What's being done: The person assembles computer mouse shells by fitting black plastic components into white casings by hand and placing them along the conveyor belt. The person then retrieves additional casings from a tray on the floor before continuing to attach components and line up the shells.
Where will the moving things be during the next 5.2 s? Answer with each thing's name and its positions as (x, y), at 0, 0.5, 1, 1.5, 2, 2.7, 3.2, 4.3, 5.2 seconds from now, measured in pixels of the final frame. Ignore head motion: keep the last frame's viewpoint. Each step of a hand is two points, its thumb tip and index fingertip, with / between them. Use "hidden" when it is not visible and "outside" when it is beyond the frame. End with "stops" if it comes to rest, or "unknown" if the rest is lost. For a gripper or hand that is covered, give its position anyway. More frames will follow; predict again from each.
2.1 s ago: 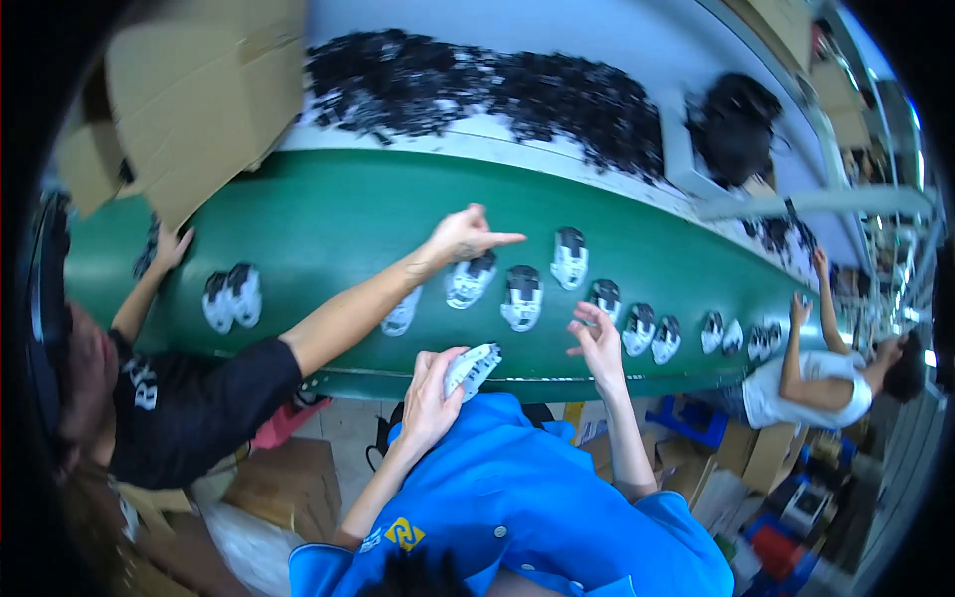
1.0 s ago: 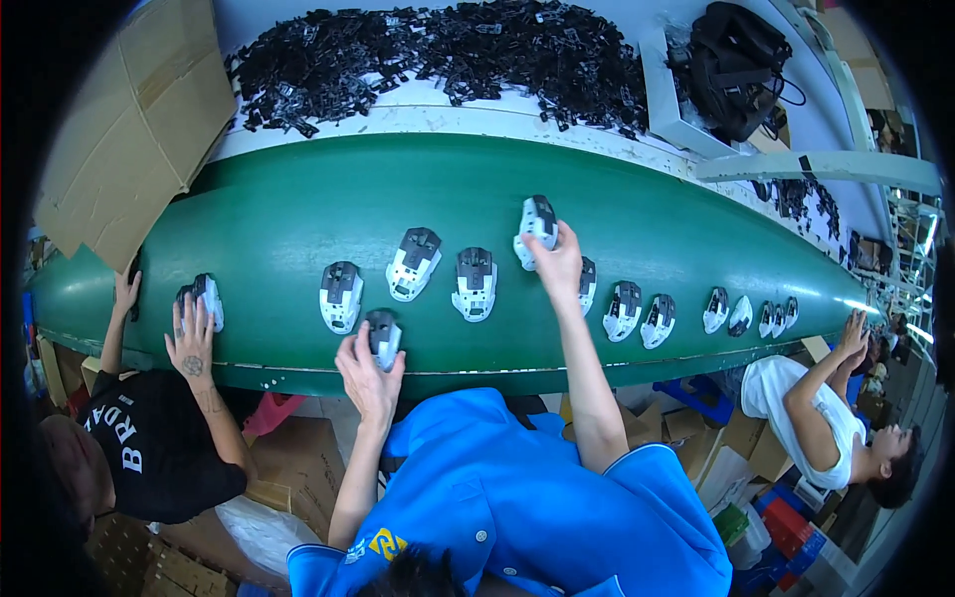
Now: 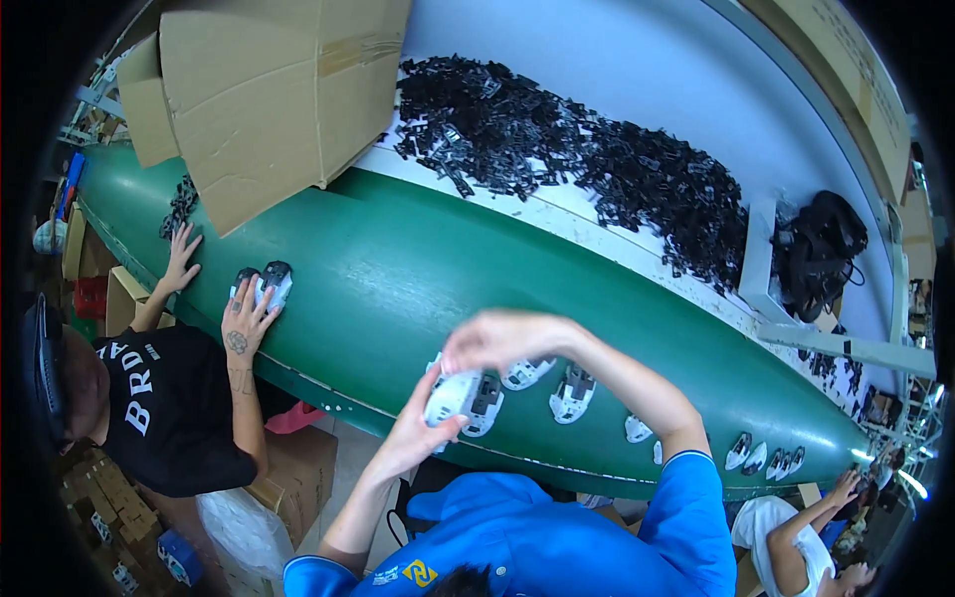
white and black mouse shell: (483, 403) (483, 403) (483, 403) (473, 406) (356, 340) (374, 345) stops
white and black mouse shell: (527, 370) (527, 370) (527, 370) (527, 370) (527, 370) (527, 370) (535, 350) (493, 361) (493, 361)
white and black mouse shell: (451, 394) (369, 394) (405, 411) (464, 444) (329, 377) (408, 408) (555, 405) (572, 478) (668, 550)
small black plastic component: hidden (470, 179) (541, 287) (442, 339) (365, 378) (616, 408) (622, 418) (614, 519) (647, 577)
left hand: (462, 420)/(439, 363) (350, 397)/(383, 384) (405, 419)/(414, 401) (466, 471)/(456, 429) (333, 391)/(330, 358) (413, 431)/(419, 388) (535, 420)/(543, 385) (559, 539)/(556, 440) (622, 582)/(675, 522)
right hand: (448, 357)/(448, 348) (463, 189)/(472, 174) (538, 288)/(535, 294) (493, 447)/(491, 446) (375, 385)/(377, 380) (612, 411)/(615, 409) (624, 424)/(625, 421) (629, 521)/(631, 491) (645, 576)/(658, 586)

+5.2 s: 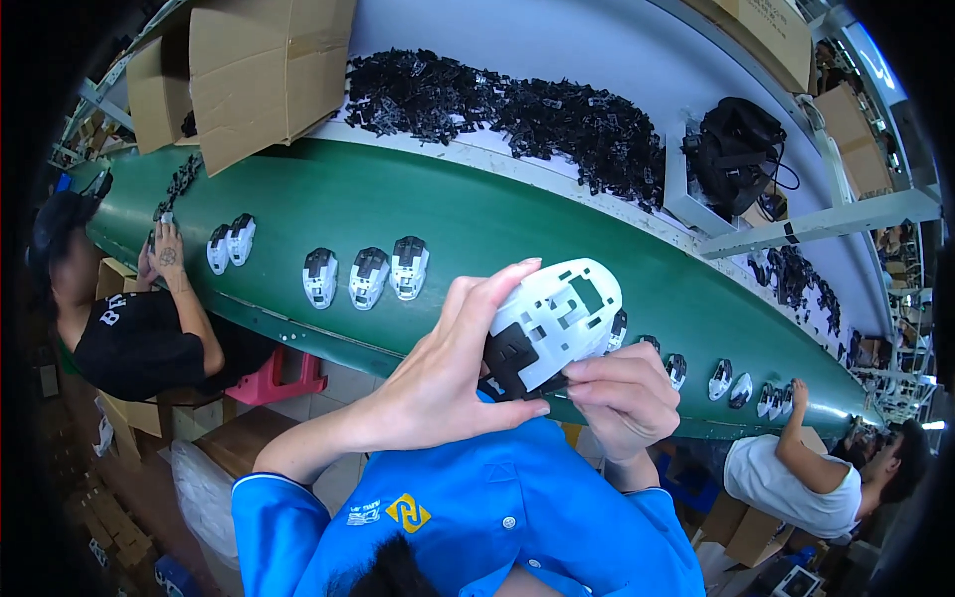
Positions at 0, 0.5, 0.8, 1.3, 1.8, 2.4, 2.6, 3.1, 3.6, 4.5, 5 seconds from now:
white and black mouse shell: (367, 278) (367, 278) (367, 278) (367, 278) (367, 278) (367, 278) (367, 278) (367, 278) (367, 278) (374, 279) (347, 272)
white and black mouse shell: (552, 325) (536, 319) (540, 325) (540, 325) (537, 313) (497, 307) (475, 315) (477, 306) (492, 311) stops
small black plastic component: (549, 385) (537, 357) (543, 363) (541, 363) (532, 347) (504, 314) hidden hidden hidden hidden hidden
left hand: (527, 407)/(529, 259) (541, 387)/(523, 265) (543, 388)/(525, 269) (530, 374)/(531, 262) (529, 358)/(526, 271) (503, 337)/(485, 267) (479, 340)/(455, 292) (469, 327)/(439, 283) (421, 311)/(395, 280) (372, 286)/(357, 268) (327, 277)/(347, 256)
right hand: (553, 396)/(563, 390) (545, 372)/(606, 284) (546, 369)/(596, 265) (549, 362)/(590, 266) (540, 342)/(556, 285) (593, 328)/(583, 307) (583, 345)/(577, 335) (520, 243)/(517, 236) (465, 137)/(463, 128) (416, 108)/(421, 108) (413, 133)/(409, 140)

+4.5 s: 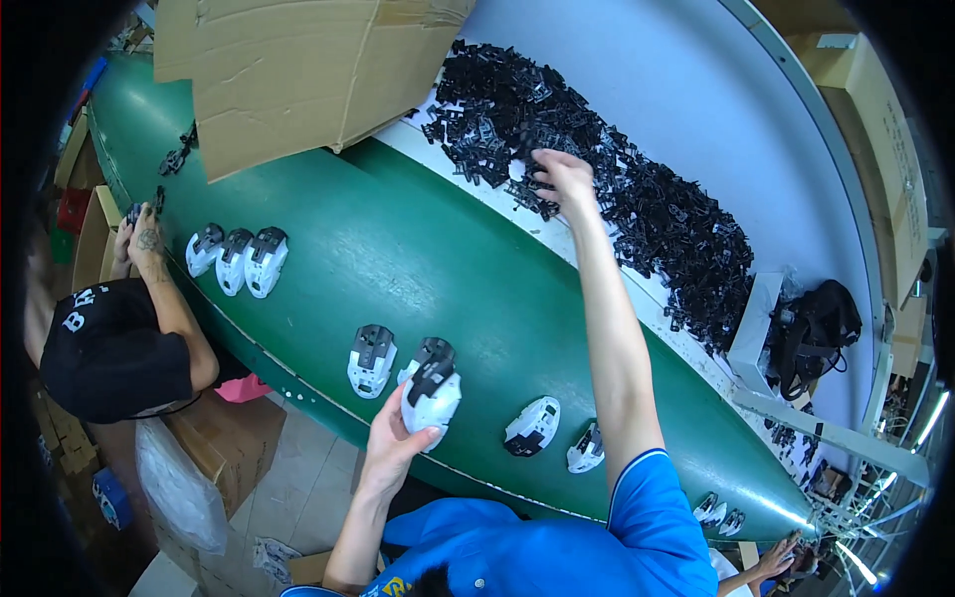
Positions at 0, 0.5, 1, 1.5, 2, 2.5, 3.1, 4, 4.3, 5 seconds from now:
white and black mouse shell: (430, 397) (411, 418) (541, 506) (575, 558) (555, 544) (584, 551) (602, 546) (606, 543) (626, 545) (612, 554)
small black plastic component: hidden (548, 258) (616, 573) (615, 589) (658, 572) outside (605, 592) (606, 589) (629, 571) (610, 591)
left hand: (436, 431)/(410, 375) (398, 456)/(416, 401) (545, 592)/(519, 485) outside/(597, 579) outside/(567, 540) outside/(589, 524) outside/(604, 530) outside/(614, 533) outside/(627, 542) outside/(619, 535)
right hand: (530, 159)/(533, 158) (559, 268)/(542, 263) (609, 580)/(609, 569) (620, 593)/(609, 575) (662, 580)/(653, 563) outside/(627, 586) outside/(616, 584) outside/(610, 585) (619, 578)/(625, 568) (612, 592)/(612, 588)

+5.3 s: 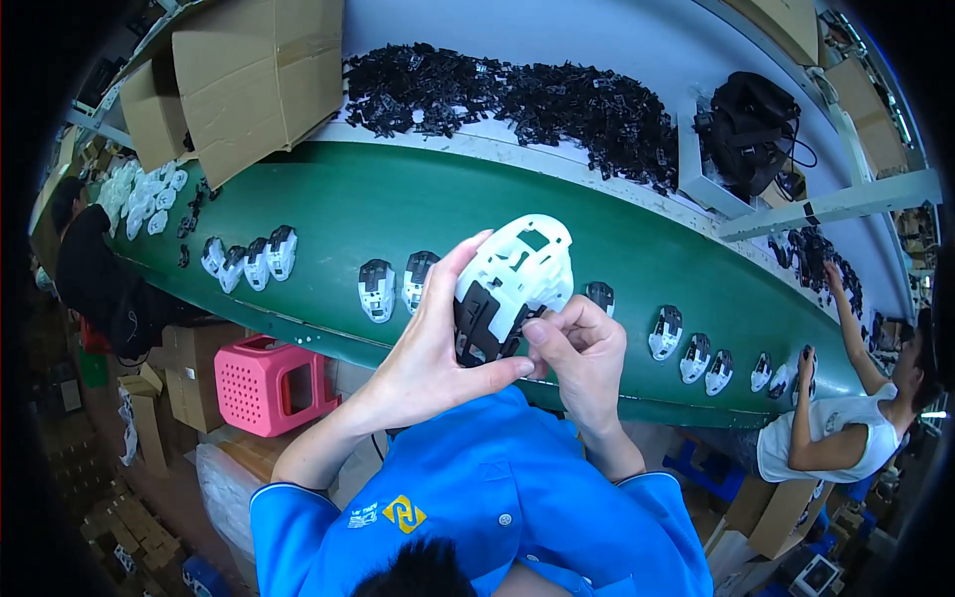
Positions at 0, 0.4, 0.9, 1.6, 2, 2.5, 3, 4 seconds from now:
white and black mouse shell: (512, 288) (505, 295) (514, 295) (541, 276) (522, 295) (522, 300) (523, 293) (513, 321)
small black plastic component: (519, 328) (509, 329) (498, 319) (505, 312) (510, 309) (512, 326) (512, 314) (497, 341)
left hand: (517, 368)/(474, 240) (508, 358)/(481, 245) (505, 347)/(489, 253) (515, 328)/(497, 248) (489, 345)/(493, 250) (507, 353)/(505, 247) (517, 345)/(500, 259) (503, 364)/(496, 292)
right hand: (525, 331)/(533, 335) (527, 332)/(566, 238) (512, 324)/(567, 237) (534, 303)/(562, 241) (532, 300)/(565, 224) (526, 330)/(580, 235) (524, 311)/(568, 236) (506, 343)/(549, 273)

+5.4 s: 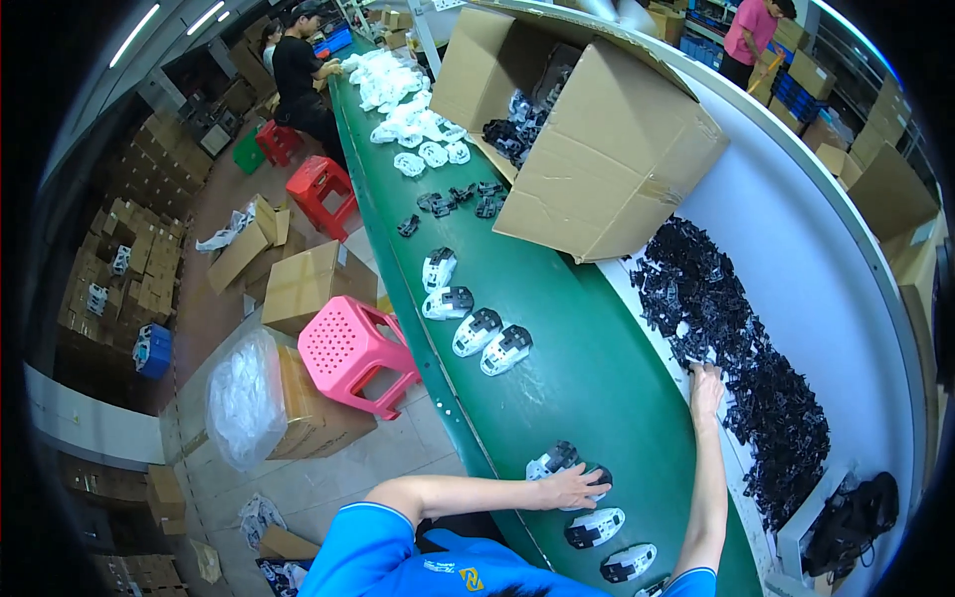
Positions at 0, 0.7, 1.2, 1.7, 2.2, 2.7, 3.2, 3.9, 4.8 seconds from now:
white and black mouse shell: (592, 482) (591, 433) (571, 466) (625, 579) (628, 588) (513, 493) (487, 426) (583, 439) outside
small black plastic component: hidden (694, 362) (697, 423) (656, 596) (675, 571) hidden hidden hidden hidden
small black plastic component: hidden hidden hidden hidden hidden hidden hidden (682, 418) outside
left hand: (575, 503)/(589, 505) (575, 450)/(581, 417) (547, 457)/(568, 452) (596, 586)/(623, 522) (594, 568)/(623, 557) (486, 503)/(504, 477) (467, 452)/(479, 439) (557, 471)/(570, 422) outside/(699, 543)
right hand: (690, 381)/(690, 369) (691, 353)/(691, 356) (701, 430)/(685, 422) outside/(656, 596) (675, 583)/(680, 567) (703, 396)/(709, 391) (635, 314)/(650, 315) (693, 420)/(676, 395) outside

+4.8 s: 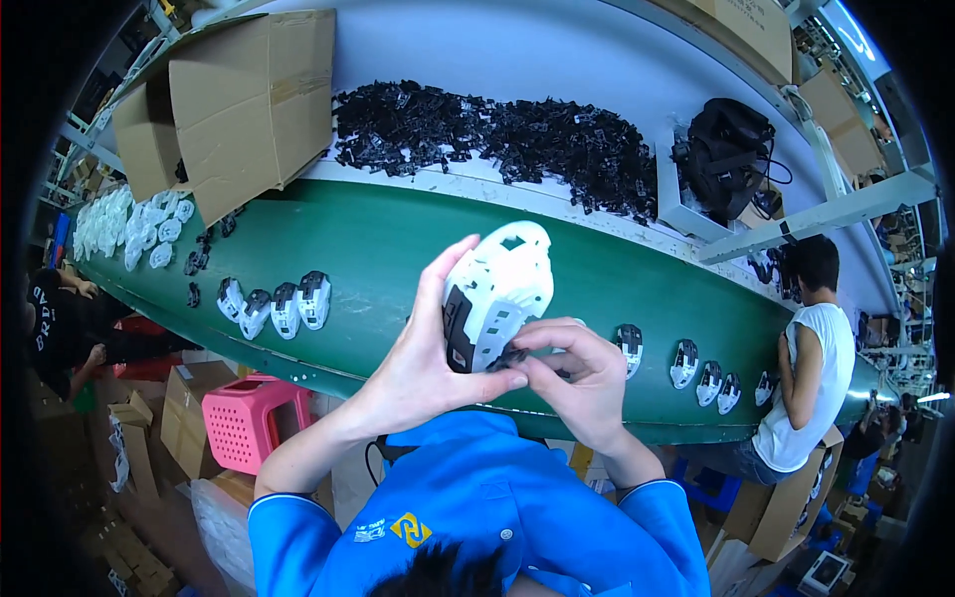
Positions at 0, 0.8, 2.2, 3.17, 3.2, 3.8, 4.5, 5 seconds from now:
white and black mouse shell: (497, 297) (513, 313) (529, 340) (519, 348) (519, 349) (510, 352) (508, 327) (499, 327)
left hand: (512, 380)/(461, 236) (509, 382)/(481, 253) (505, 388)/(515, 286) (507, 390)/(503, 306) (507, 391)/(504, 307) (502, 388)/(499, 323) (433, 353)/(402, 311) (457, 368)/(416, 320)
right hand: (516, 364)/(513, 339) (523, 366)/(544, 339) (530, 374)/(587, 274) (530, 373)/(560, 284) (529, 374)/(562, 284) (513, 372)/(552, 301) (509, 338)/(500, 305) (519, 328)/(493, 304)

